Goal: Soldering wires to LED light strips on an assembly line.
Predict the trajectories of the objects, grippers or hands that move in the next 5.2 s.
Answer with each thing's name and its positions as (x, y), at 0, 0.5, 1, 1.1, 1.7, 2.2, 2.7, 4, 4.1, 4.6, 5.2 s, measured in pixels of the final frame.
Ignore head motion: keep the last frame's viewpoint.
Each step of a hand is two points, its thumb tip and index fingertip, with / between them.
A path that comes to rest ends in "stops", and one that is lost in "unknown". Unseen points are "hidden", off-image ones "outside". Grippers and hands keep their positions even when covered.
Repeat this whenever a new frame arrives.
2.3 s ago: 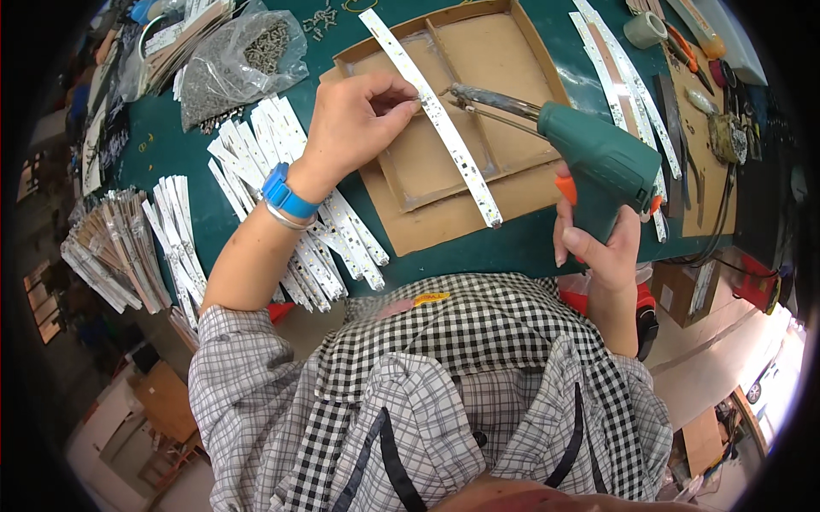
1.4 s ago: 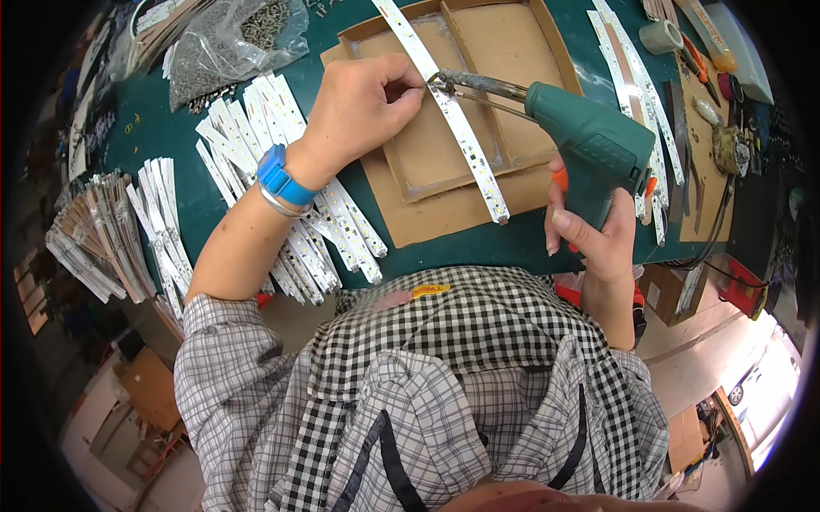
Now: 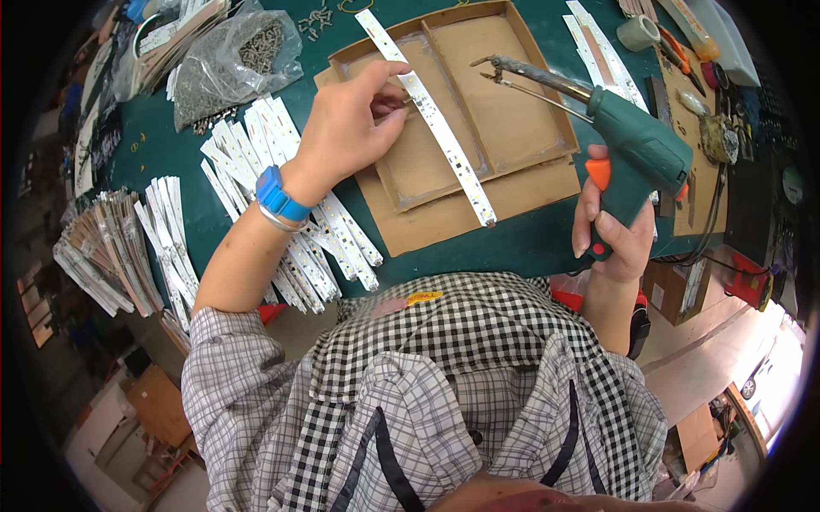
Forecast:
green soldering gun: (633, 143) (718, 200) (648, 138) (640, 139) (699, 162) (572, 156) (547, 148) (654, 101) (672, 102) (581, 78) (552, 84)
white LED strip: (432, 115) (437, 119) (364, 126) (329, 145) (312, 195) hidden hidden hidden hidden hidden hidden
white LED strip: hidden hidden hidden hidden (616, 137) (460, 152) (451, 147) stops
small wire component: hidden hidden hidden hidden hidden hidden hidden hidden (319, 26) (444, 140) (477, 159)
left hand: (397, 107)/(406, 71) (469, 217)/(508, 196) (406, 275)/(425, 256) (376, 283)/(388, 266) (333, 282)/(341, 270) (335, 285)/(344, 268) (284, 172)/(288, 156) (322, 33)/(311, 32) (319, 34)/(310, 32) (427, 143)/(425, 125) (468, 176)/(466, 164)
right hand: (602, 213)/(598, 143) (662, 194)/(690, 182) (630, 167)/(660, 144) (629, 167)/(657, 142) (635, 187)/(670, 154) (513, 209)/(531, 184) (491, 198)/(510, 189) (623, 167)/(645, 135) (638, 169)/(662, 135) (519, 149)/(534, 108) (487, 157)/(497, 137)

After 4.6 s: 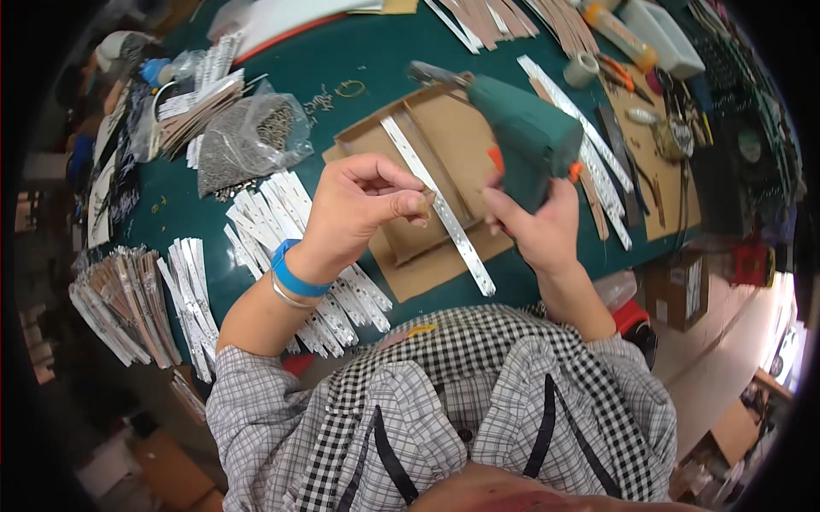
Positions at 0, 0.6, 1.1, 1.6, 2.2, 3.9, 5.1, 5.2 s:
green soldering gun: (523, 128) (501, 138) (501, 143) (532, 166) (540, 171) (554, 204) (669, 169) (660, 166)
small wire component: (428, 195) (454, 206) (454, 210) (427, 197) (429, 198) hidden hidden hidden
left hand: (416, 198)/(413, 185) (450, 220)/(447, 210) (444, 221)/(443, 210) (413, 199)/(418, 190) (417, 201)/(420, 194) unknown
right hand: (485, 193)/(493, 160) (462, 203)/(467, 188) (460, 205)/(465, 185) (498, 218)/(502, 205) (509, 223)/(514, 195) (538, 269)/(541, 229) (624, 205)/(643, 168) (613, 198)/(637, 172)

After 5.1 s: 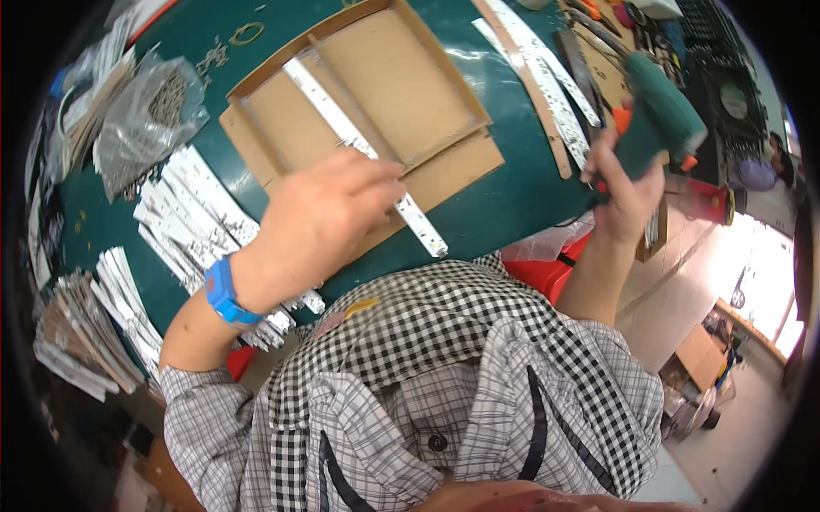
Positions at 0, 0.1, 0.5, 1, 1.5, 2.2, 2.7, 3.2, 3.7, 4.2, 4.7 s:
green soldering gun: (656, 113) (642, 106) (563, 101) (562, 88) (589, 112) (462, 121) (485, 113) (490, 66) (450, 77) (417, 109) (444, 104)
white LED strip: (366, 154) (364, 149) (323, 156) (252, 229) hidden hidden hidden hidden hidden hidden hidden
white LED strip: hidden hidden hidden hidden (463, 100) (364, 153) (372, 160) stops
small wire component: hidden hidden hidden hidden hidden hidden (218, 74) (308, 94) (394, 150) (386, 182) (347, 148)
left hand: (374, 212)/(395, 188) (396, 223)/(421, 200) (368, 251)/(387, 227) (302, 290)/(310, 274) (292, 285)/(299, 271) (205, 72)/(205, 65) (215, 80)/(209, 75) (287, 98)/(296, 80) (379, 161)/(379, 151) (371, 188)/(372, 182) (338, 151)/(338, 148)
right hand: (600, 147)/(621, 106) (583, 136)/(611, 108) (556, 130)/(580, 97) (565, 118)/(582, 86) (521, 165)/(554, 110) (427, 182)/(446, 164) (442, 173)/(462, 156) (434, 144)/(451, 123) (399, 157)/(411, 117) (398, 171)/(403, 152) (410, 163)/(422, 133)

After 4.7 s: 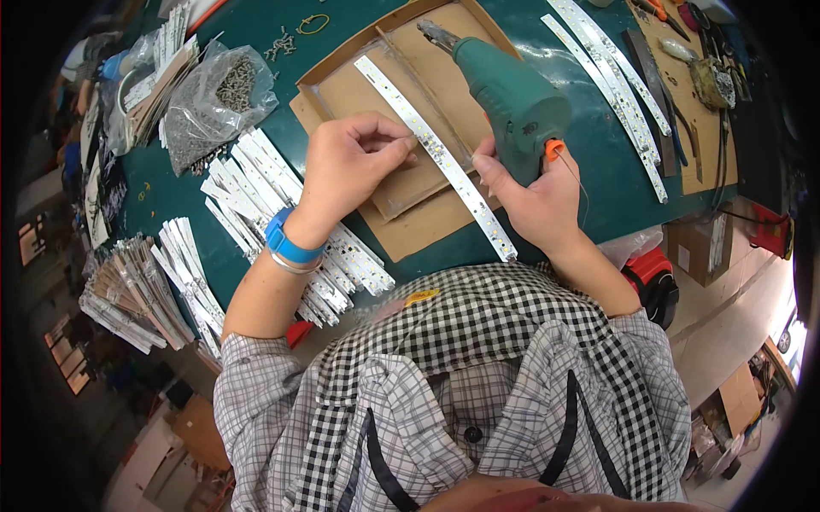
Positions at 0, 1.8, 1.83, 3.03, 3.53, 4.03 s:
green soldering gun: (512, 102) (584, 151) (585, 152) (581, 158) (648, 134) (646, 140)
right hand: (477, 161)/(490, 131) (558, 223)/(558, 175) (563, 228)/(561, 175) (563, 236)/(559, 187) (626, 219)/(608, 140) (626, 222)/(609, 144)

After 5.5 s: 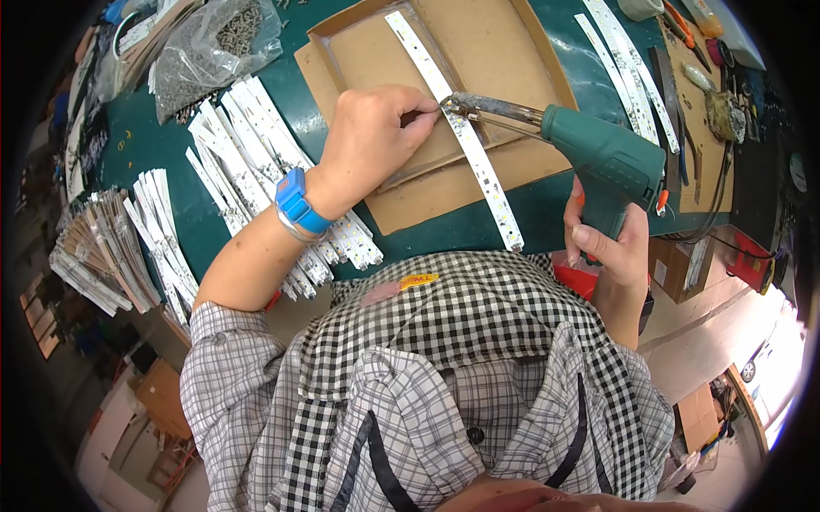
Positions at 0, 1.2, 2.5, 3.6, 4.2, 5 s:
green soldering gun: (600, 159) (722, 159) (586, 130) (609, 131) (548, 80) (514, 91)
white LED strip: (461, 125) (461, 125) (302, 175) hidden hidden hidden
small wire component: hidden hidden hidden (291, 13) (486, 131) (478, 150)
left hand: (432, 113)/(430, 103) (423, 114)/(423, 98) (336, 246)/(349, 229) (289, 16)/(281, 12) (478, 125)/(477, 128) (461, 156)/(464, 147)
right hand: (572, 232)/(572, 185) (670, 165)/(693, 153) (523, 186)/(545, 163) (548, 173)/(570, 158) (493, 147)/(510, 104) (482, 150)/(512, 96)

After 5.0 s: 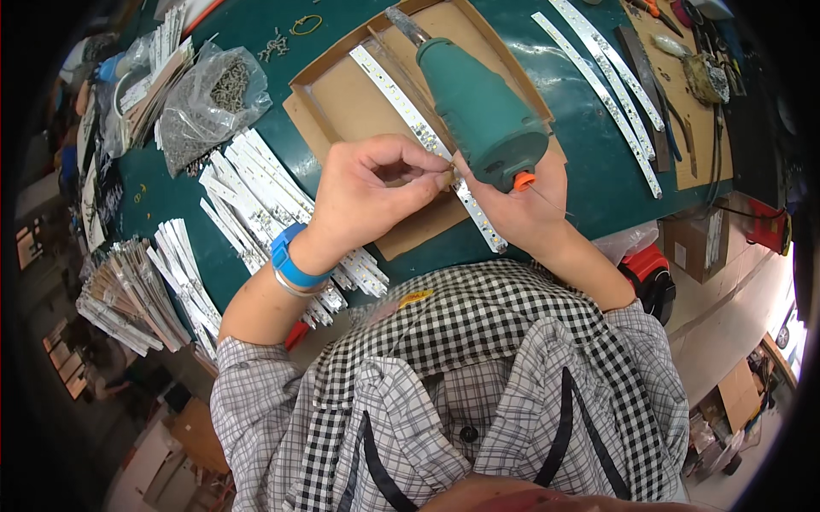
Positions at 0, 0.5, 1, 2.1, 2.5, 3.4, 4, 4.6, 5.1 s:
green soldering gun: (477, 109) (543, 101) (551, 105) (565, 147) (567, 147) (705, 138) (629, 91) (622, 93) (554, 103)
white LED strip: (432, 143) (432, 143) (432, 143) (432, 143) (432, 143) (432, 143) (410, 137) (301, 211) hidden
white LED strip: hidden hidden hidden hidden hidden hidden hidden (593, 102) (483, 149)
small wire component: (454, 170) (415, 128) (417, 130) (419, 132) (421, 134) hidden hidden hidden hidden
left hand: (439, 179)/(441, 170) (402, 133)/(403, 125) (402, 136)/(404, 126) (408, 137)/(407, 128) (407, 138)/(406, 130) (395, 152)/(397, 135) (448, 231)/(462, 213) (322, 271)/(326, 264) (321, 273)/(331, 252)
right hand: (458, 169)/(475, 114) (501, 154)/(512, 135) (514, 170)/(524, 150) (547, 226)/(545, 181) (550, 227)/(550, 187) (674, 185)/(667, 119) (628, 121)/(648, 84) (625, 127)/(642, 89) (512, 171)/(524, 117)

